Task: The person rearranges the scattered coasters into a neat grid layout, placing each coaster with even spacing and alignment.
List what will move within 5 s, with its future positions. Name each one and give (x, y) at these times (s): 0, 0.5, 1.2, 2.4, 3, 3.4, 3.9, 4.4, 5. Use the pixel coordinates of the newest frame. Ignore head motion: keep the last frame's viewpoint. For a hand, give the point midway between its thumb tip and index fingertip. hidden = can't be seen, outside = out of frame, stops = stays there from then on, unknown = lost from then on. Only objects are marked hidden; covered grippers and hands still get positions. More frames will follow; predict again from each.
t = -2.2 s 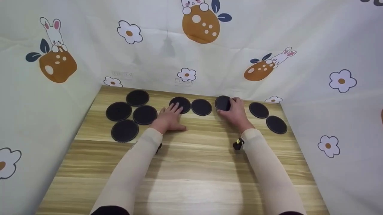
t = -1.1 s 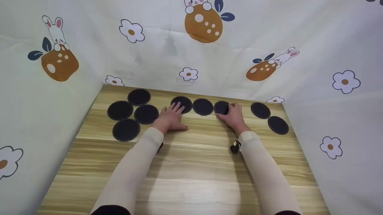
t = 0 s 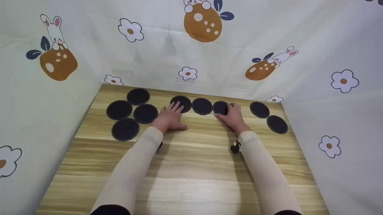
round black coaster: (277, 124) (277, 124) (277, 124) (277, 124) (276, 123) (276, 123) (275, 123) (274, 124) (268, 124)
right hand: (219, 110) (224, 112) (252, 117) (274, 124) (274, 125) (274, 126) (273, 126) (272, 126) (266, 125)

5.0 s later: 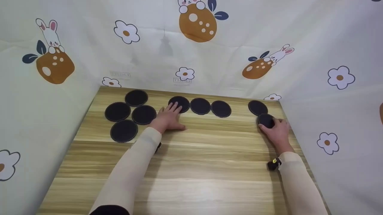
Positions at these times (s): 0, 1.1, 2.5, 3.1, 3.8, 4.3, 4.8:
round black coaster: (266, 122) (242, 122) (225, 125) stops
right hand: (265, 124) (240, 124) (221, 128) stops

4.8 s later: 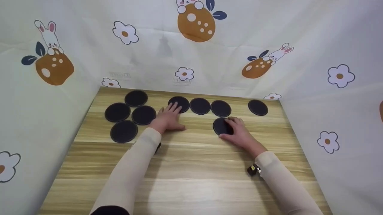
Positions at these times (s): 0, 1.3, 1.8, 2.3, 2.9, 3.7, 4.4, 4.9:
left hand: (181, 119) (182, 118) (173, 111) (163, 112) (157, 113) (144, 115) stops
right hand: (219, 129) (223, 123) stops

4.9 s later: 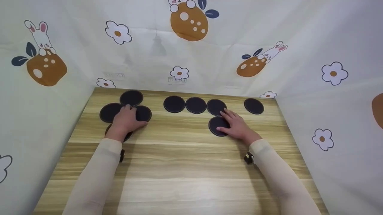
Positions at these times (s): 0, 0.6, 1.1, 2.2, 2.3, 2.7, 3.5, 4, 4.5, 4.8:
round black coaster: (141, 114) (143, 114) (153, 113) (180, 120) (182, 120) (189, 122) (199, 123) stops
left hand: (138, 117) (140, 117) (150, 116) (177, 123) (178, 123) (186, 125) (196, 127) stops

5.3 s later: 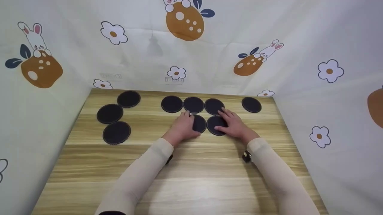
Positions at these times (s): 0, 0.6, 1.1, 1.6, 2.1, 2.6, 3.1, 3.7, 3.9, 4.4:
left hand: (194, 128) (194, 127) (192, 127) (174, 126) (146, 120) (122, 123) (113, 130) stops

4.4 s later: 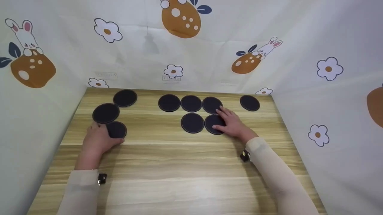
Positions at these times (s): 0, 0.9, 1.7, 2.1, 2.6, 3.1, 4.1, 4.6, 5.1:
round black coaster: (114, 131) (125, 128) (145, 124) (153, 122) (161, 122) (167, 120) (169, 120) stops
left hand: (109, 132) (122, 131) (142, 126) (150, 124) (158, 124) (164, 122) (167, 121) (167, 124) (167, 124)

